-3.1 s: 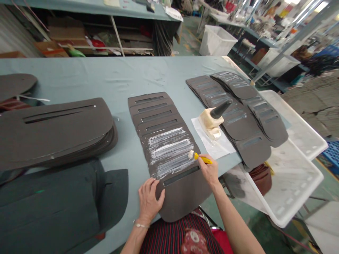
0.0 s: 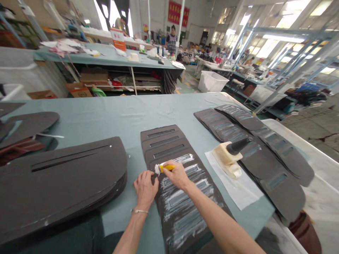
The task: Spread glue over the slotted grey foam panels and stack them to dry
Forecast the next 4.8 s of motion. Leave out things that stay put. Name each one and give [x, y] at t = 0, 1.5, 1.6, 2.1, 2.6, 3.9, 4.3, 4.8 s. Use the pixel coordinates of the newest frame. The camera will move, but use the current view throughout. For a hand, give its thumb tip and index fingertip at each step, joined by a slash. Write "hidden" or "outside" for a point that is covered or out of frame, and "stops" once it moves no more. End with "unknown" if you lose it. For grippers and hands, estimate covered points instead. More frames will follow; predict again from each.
yellow-handled glue brush: [165, 168] [187, 142] [177, 147] [195, 144] [194, 146] [168, 171] [190, 162] [203, 162]
left hand: [155, 178]/[156, 175] [152, 165]/[152, 161] [152, 167]/[153, 162] [152, 174]/[157, 168] [152, 173]/[156, 168] [159, 191]/[162, 184] stops
right hand: [171, 164]/[169, 164] [187, 142]/[185, 142] [177, 147]/[175, 148] [194, 143]/[192, 144] [192, 146]/[191, 146] [170, 168]/[168, 169] [191, 162]/[190, 163] [200, 162]/[198, 162]

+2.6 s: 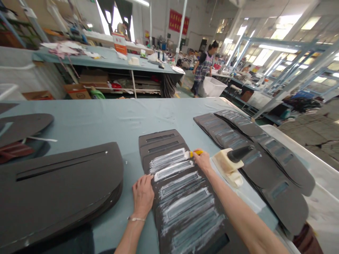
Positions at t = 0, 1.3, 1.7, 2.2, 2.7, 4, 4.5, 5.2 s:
yellow-handled glue brush: [194, 153] [166, 180] [190, 171] [204, 170] [191, 185] [184, 214] [254, 193] [271, 195]
left hand: [149, 182]/[154, 176] [157, 203]/[160, 194] [158, 202]/[159, 195] [158, 202]/[160, 194] [160, 219]/[163, 210] [163, 232]/[166, 222] [167, 233]/[166, 222] [160, 212]/[159, 223]
right hand: [192, 153]/[190, 153] [169, 177]/[167, 178] [191, 170]/[190, 171] [200, 170]/[198, 171] [189, 185]/[186, 186] [193, 210]/[189, 209] [256, 192]/[251, 191] [268, 191]/[265, 190]

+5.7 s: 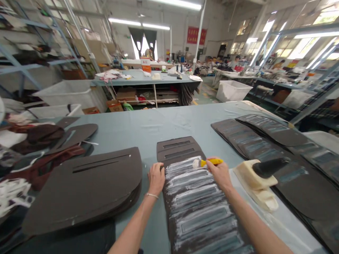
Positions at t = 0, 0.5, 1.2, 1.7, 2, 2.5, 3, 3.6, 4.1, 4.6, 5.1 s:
yellow-handled glue brush: [207, 162] [201, 152] [195, 143] [185, 138] [180, 136] [178, 137] [190, 135] [168, 145] [193, 137] [171, 133] [191, 130]
left hand: [163, 169]/[164, 166] [161, 165]/[163, 162] [160, 162]/[162, 160] [159, 153]/[162, 150] [159, 153]/[161, 150] [159, 154]/[161, 151] [159, 153]/[161, 151] [159, 153]/[159, 150] [159, 152]/[159, 149] [158, 148]/[160, 145] [160, 147]/[160, 146]

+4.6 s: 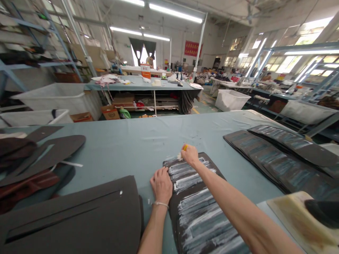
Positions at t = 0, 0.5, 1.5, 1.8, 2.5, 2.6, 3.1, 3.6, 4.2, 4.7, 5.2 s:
yellow-handled glue brush: [183, 151] [208, 147] [177, 159] [217, 150] [216, 158] [204, 162] [183, 173] [198, 179] [188, 193] [218, 181] [201, 192]
left hand: [167, 173]/[169, 169] [170, 172]/[169, 169] [170, 173]/[169, 171] [169, 173]/[168, 170] [169, 186]/[172, 179] [168, 187]/[169, 179] [169, 200]/[174, 193] [170, 200]/[174, 194] [176, 214]/[179, 206] stops
right hand: [181, 152]/[178, 151] [205, 147]/[203, 147] [179, 157]/[178, 157] [215, 151]/[212, 150] [217, 158]/[214, 157] [208, 162]/[204, 160] [185, 173]/[182, 170] [202, 180]/[198, 179] [194, 191]/[189, 189] [220, 182]/[215, 181] [205, 190]/[202, 189]

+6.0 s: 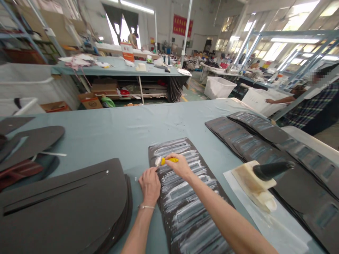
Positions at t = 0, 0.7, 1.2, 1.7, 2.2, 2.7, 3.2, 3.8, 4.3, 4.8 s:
yellow-handled glue brush: [166, 161] [162, 160] [190, 141] [187, 136] [192, 137] [197, 142] [190, 161] [196, 168] [178, 187] [184, 194]
left hand: [155, 175]/[159, 170] [154, 175]/[159, 170] [156, 164]/[156, 161] [155, 160]/[157, 156] [155, 160]/[156, 156] [155, 160]/[156, 155] [159, 189]/[163, 182] [164, 200]/[167, 190] [168, 211]/[171, 200] [169, 217]/[170, 206]
right hand: [169, 161]/[167, 161] [164, 160]/[161, 159] [191, 140]/[189, 140] [187, 137]/[185, 136] [192, 137]/[190, 137] [195, 142]/[194, 142] [191, 160]/[189, 160] [197, 168]/[195, 168] [181, 186]/[178, 186] [186, 195]/[183, 194]

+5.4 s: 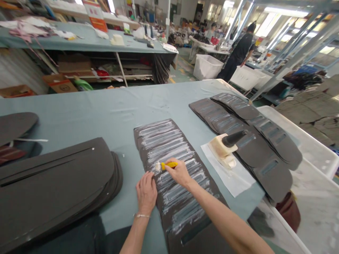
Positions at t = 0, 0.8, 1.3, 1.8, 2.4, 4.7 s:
yellow-handled glue brush: [166, 166] [207, 158] [201, 169] [211, 200] [199, 229] [222, 182]
left hand: [153, 181]/[154, 173] [154, 181]/[155, 177] [164, 205]/[163, 197] [177, 246]/[175, 231] outside/[179, 243] [180, 234]/[173, 216]
right hand: [167, 166]/[165, 166] [207, 157]/[206, 157] [199, 170]/[197, 169] [211, 202]/[209, 201] [201, 233]/[197, 230] [217, 192]/[215, 189]

